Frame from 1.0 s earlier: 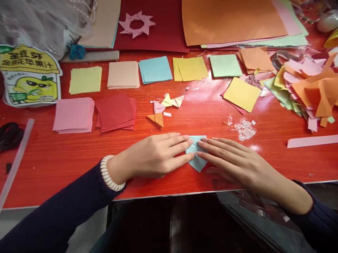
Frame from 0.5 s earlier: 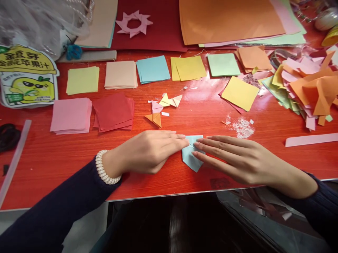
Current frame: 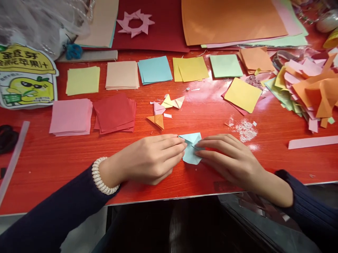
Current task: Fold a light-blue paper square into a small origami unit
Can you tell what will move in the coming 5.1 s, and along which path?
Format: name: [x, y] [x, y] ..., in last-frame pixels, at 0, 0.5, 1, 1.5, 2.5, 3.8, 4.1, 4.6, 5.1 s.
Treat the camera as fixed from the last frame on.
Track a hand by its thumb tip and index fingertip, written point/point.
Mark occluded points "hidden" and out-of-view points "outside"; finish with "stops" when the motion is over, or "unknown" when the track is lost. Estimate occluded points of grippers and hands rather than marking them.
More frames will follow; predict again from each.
left hand: [174, 162]/[185, 156] [177, 158]/[186, 153] [172, 159]/[191, 155] [172, 161]/[194, 157] [176, 160]/[191, 156] [182, 146]/[189, 131] [179, 147]/[187, 132] [182, 149]/[192, 141] [192, 167]/[191, 151]
right hand: [207, 156]/[197, 154] [205, 155]/[197, 156] [198, 151]/[198, 146] [197, 150]/[198, 147] [209, 152]/[202, 146] [197, 144]/[194, 138] [195, 143]/[192, 136] [196, 147]/[195, 134] [201, 147]/[196, 150]

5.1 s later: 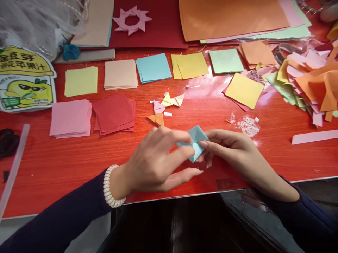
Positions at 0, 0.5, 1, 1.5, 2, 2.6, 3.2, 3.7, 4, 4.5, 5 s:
light-blue folded origami paper: [195, 143] [196, 148] [194, 142] [192, 143] [194, 139] [194, 139] [188, 152] [182, 162] [184, 155] [180, 136] [179, 131]
left hand: [195, 166]/[193, 150] [185, 143]/[197, 138] [180, 141]/[190, 143] [185, 147]/[199, 141] [189, 151]/[203, 142] [190, 149]/[200, 143] [199, 154]/[198, 161] [195, 156]/[196, 157] [188, 150]/[189, 143] [179, 130]/[176, 127] [171, 121]/[172, 128]
right hand: [203, 146]/[198, 148] [208, 140]/[201, 139] [209, 144]/[204, 149] [208, 140]/[202, 140] [203, 139]/[191, 142] [194, 152]/[184, 144] [191, 163]/[183, 125] [191, 171]/[179, 131] [196, 151]/[184, 127] [185, 137]/[179, 136] [180, 124]/[180, 128]

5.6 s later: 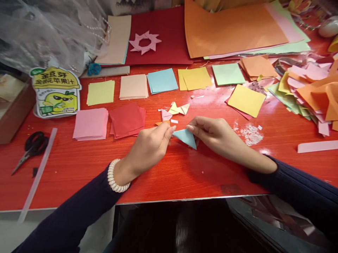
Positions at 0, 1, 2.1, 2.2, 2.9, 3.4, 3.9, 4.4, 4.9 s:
light-blue folded origami paper: [186, 137] [181, 124] [183, 128] [183, 128] [184, 130] [185, 131] [186, 129] [184, 132] [184, 134]
left hand: [173, 128]/[173, 136] [177, 127]/[178, 121] [180, 129]/[182, 120] [180, 131]/[182, 120] [179, 132]/[184, 127] [176, 132]/[184, 128] [181, 132]/[186, 129] [183, 135]/[183, 133] [183, 137]/[184, 139]
right hand: [188, 127]/[193, 136] [187, 128]/[182, 131] [192, 130]/[191, 122] [192, 130]/[191, 122] [192, 129]/[191, 131] [191, 123]/[188, 124] [188, 131]/[180, 133] [187, 133]/[177, 132] [186, 130]/[180, 131]

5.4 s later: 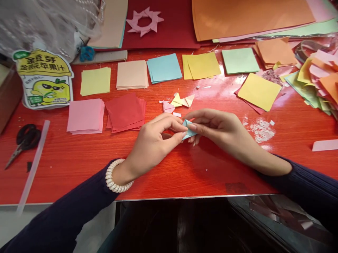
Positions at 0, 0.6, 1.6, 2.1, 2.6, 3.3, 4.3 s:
left hand: [186, 133]/[187, 135] [190, 137]/[180, 141] [188, 128]/[185, 133] [182, 127]/[191, 122] [192, 139]/[204, 120] [189, 134]/[187, 126] [188, 139]/[189, 142]
right hand: [191, 127]/[184, 121] [191, 126]/[186, 118] [186, 137]/[187, 141] [189, 131]/[187, 139] [191, 134]/[188, 143] [194, 134]/[192, 136] [197, 133]/[194, 138]

